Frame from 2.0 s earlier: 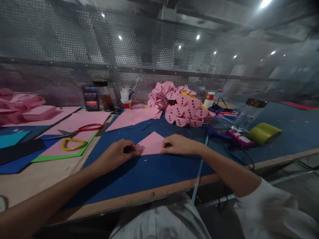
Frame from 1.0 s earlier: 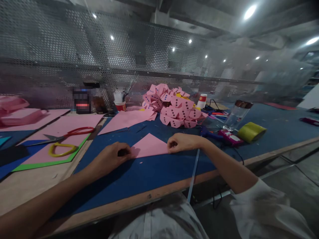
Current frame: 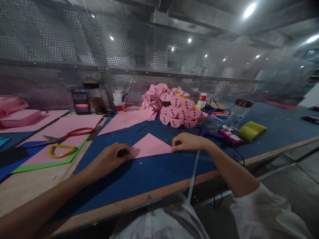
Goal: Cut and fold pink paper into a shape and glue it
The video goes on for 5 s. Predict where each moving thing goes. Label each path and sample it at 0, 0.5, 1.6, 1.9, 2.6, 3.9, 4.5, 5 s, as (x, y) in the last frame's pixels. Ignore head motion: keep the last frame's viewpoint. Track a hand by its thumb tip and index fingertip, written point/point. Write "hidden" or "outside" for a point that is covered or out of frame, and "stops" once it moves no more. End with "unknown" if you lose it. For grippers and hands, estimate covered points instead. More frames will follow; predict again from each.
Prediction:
left hand: (135, 155)/(131, 157) (134, 156)/(129, 157) (121, 157)/(117, 158) (120, 157)/(115, 158) (120, 158)/(119, 157) (140, 154)/(141, 157) (144, 154)/(143, 155) (143, 154)/(147, 157)

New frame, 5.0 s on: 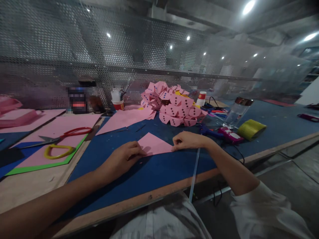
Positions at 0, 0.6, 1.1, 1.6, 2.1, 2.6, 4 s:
right hand: (172, 152)/(179, 149) (173, 151)/(180, 149) (176, 151)/(181, 149) (178, 151)/(184, 148) (155, 148)/(155, 148) (151, 155)/(151, 152) (177, 151)/(175, 150)

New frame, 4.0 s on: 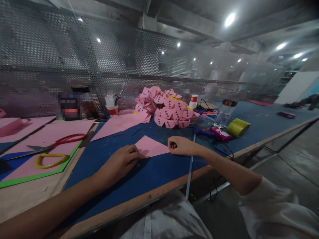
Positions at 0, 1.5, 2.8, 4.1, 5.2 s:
left hand: (140, 157)/(146, 158) (140, 157)/(143, 160) (140, 157)/(140, 158) (136, 158)/(138, 158) (127, 161)/(126, 162)
right hand: (173, 151)/(171, 150) (152, 156)/(150, 155) stops

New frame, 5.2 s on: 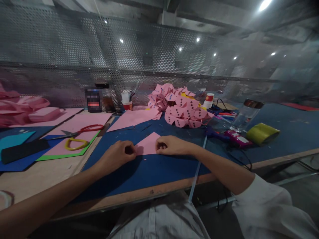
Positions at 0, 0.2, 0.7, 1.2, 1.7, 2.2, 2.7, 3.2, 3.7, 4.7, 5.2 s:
left hand: (135, 154)/(134, 154) (135, 154)/(134, 154) (130, 154)/(129, 155) (124, 155)/(123, 156) (124, 154)/(124, 155) (123, 153)/(122, 154) (119, 154)/(119, 154) (137, 152)/(139, 151) (141, 152)/(141, 154) (142, 150)/(138, 151) (143, 149)/(139, 151)
right hand: (160, 153)/(158, 152) (160, 152)/(158, 152) (160, 152)/(158, 152) (160, 152)/(158, 152) (160, 153)/(158, 152) (160, 153)/(158, 152) (160, 153)/(158, 152) (159, 154)/(157, 152) (156, 154)/(156, 151) (159, 151)/(159, 151) (164, 151)/(165, 150)

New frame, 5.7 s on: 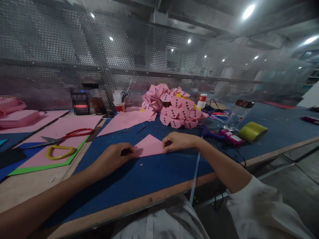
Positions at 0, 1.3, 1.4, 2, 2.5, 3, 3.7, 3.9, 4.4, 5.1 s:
left hand: (139, 154)/(134, 156) (137, 154)/(140, 157) (137, 154)/(140, 157) (137, 154)/(140, 158) (134, 155)/(145, 155) (134, 157)/(148, 154) (136, 158)/(151, 154) (137, 159)/(151, 154) (142, 163)/(154, 153) (142, 162)/(151, 157)
right hand: (164, 153)/(166, 152) (168, 153)/(170, 150) (168, 153)/(170, 150) (167, 153)/(170, 150) (168, 153)/(170, 150) (169, 153)/(172, 150) (173, 153)/(176, 150) (173, 152)/(177, 150) (174, 151)/(177, 151) (153, 152)/(152, 152)

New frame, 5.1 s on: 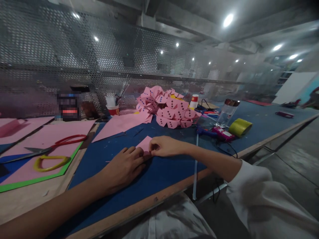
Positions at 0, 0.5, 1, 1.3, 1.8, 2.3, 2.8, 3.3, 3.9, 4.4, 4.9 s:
left hand: (143, 164)/(151, 158) (143, 163)/(151, 158) (144, 163)/(151, 158) (143, 163)/(151, 157) (143, 163)/(154, 154) (143, 163)/(154, 154) (144, 163)/(155, 154) (145, 159)/(148, 159) (144, 154)/(143, 155) (142, 155)/(142, 156) (141, 156)/(140, 158)
right hand: (154, 153)/(151, 153) (156, 155)/(153, 153) (159, 155)/(158, 153) (163, 153)/(162, 152) (172, 150)/(171, 150) (178, 149)/(176, 148) (183, 144)/(181, 145) (155, 154)/(154, 154) stops

